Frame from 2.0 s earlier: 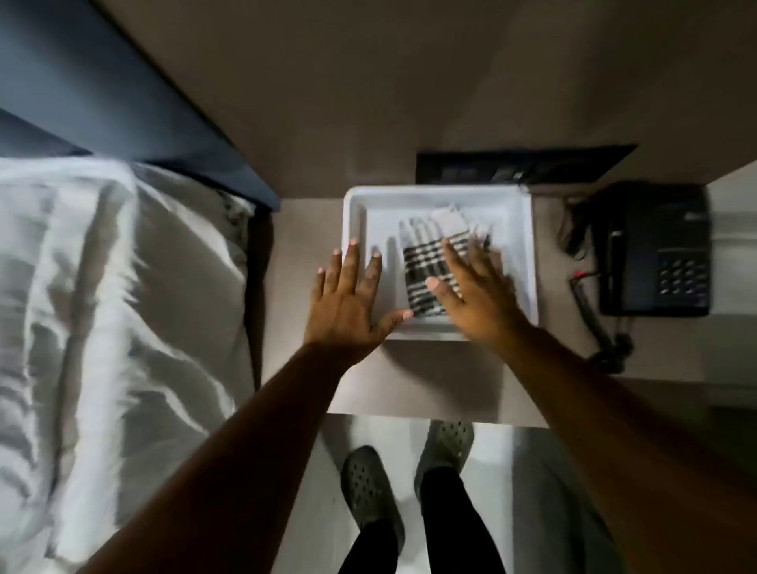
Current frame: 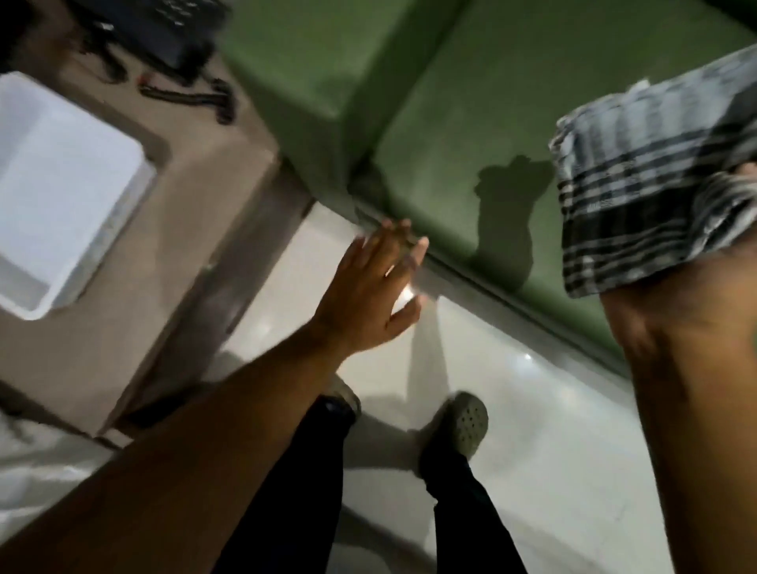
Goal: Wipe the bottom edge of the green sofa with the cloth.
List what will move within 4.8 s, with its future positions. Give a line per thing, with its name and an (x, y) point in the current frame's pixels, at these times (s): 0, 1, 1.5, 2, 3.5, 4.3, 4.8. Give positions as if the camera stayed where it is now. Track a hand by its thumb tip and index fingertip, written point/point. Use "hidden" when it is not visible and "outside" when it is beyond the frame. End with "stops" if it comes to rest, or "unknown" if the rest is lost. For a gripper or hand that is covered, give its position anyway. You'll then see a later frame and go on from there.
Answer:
black and white checkered cloth: hidden outside (636, 438) (691, 469) outside outside outside

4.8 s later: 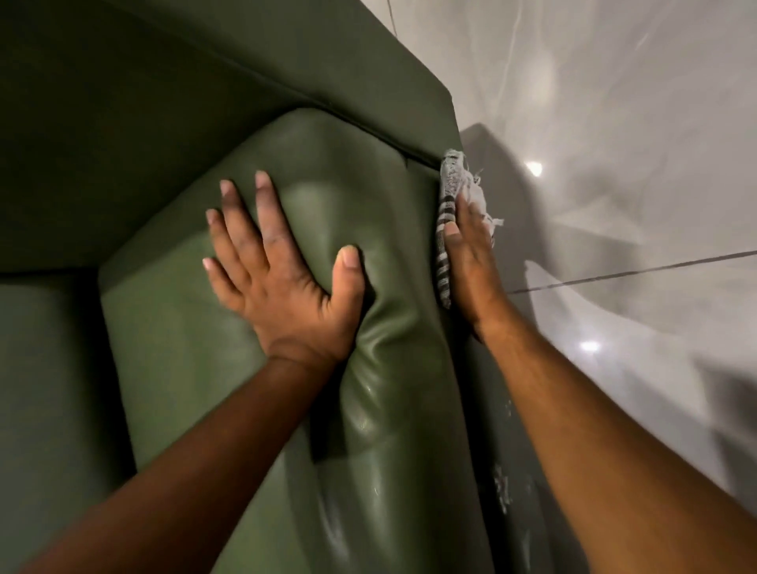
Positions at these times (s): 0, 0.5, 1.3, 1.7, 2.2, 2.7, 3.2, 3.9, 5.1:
black and white checkered cloth: (457, 221) (541, 525) (523, 434) (507, 457) (531, 480) (519, 434) (500, 424) (473, 317) (553, 564)
left hand: (349, 239)/(255, 181) (426, 514)/(336, 424) (433, 494)/(338, 425) (437, 498)/(342, 428) (437, 492)/(341, 425) (435, 493)/(339, 426) (434, 486)/(342, 422) (430, 474)/(343, 416) outside/(382, 558)
right hand: (451, 223)/(464, 194) (544, 531)/(541, 483) (526, 428)/(530, 389) (485, 489)/(506, 425) (527, 486)/(535, 447) (518, 445)/(523, 401) (481, 455)/(493, 393) (453, 352)/(461, 298) (533, 558)/(533, 562)

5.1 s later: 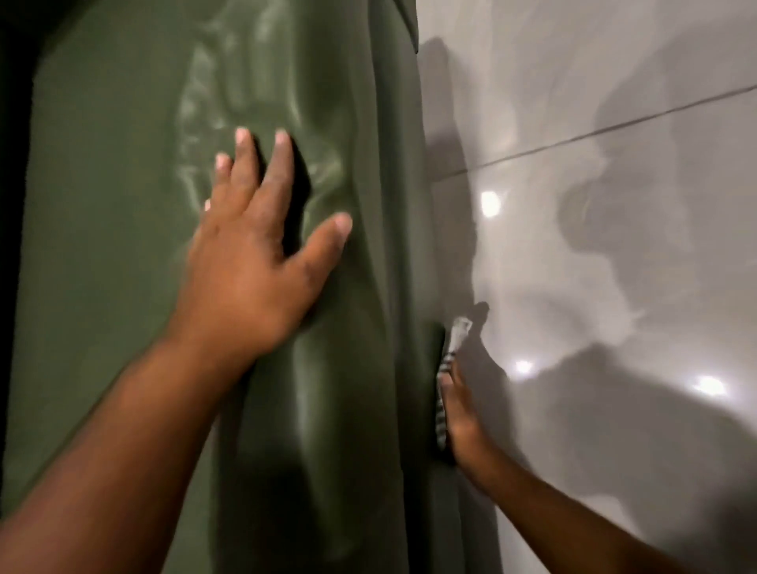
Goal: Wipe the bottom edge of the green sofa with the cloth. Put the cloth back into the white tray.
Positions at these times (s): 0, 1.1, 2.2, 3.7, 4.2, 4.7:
black and white checkered cloth: (448, 376) (415, 261) (428, 112) hidden hidden hidden
left hand: (338, 218)/(275, 125) (309, 168)/(230, 70) outside unknown
right hand: (430, 368)/(430, 382) (390, 287)/(403, 240) (423, 63)/(413, 102) unknown

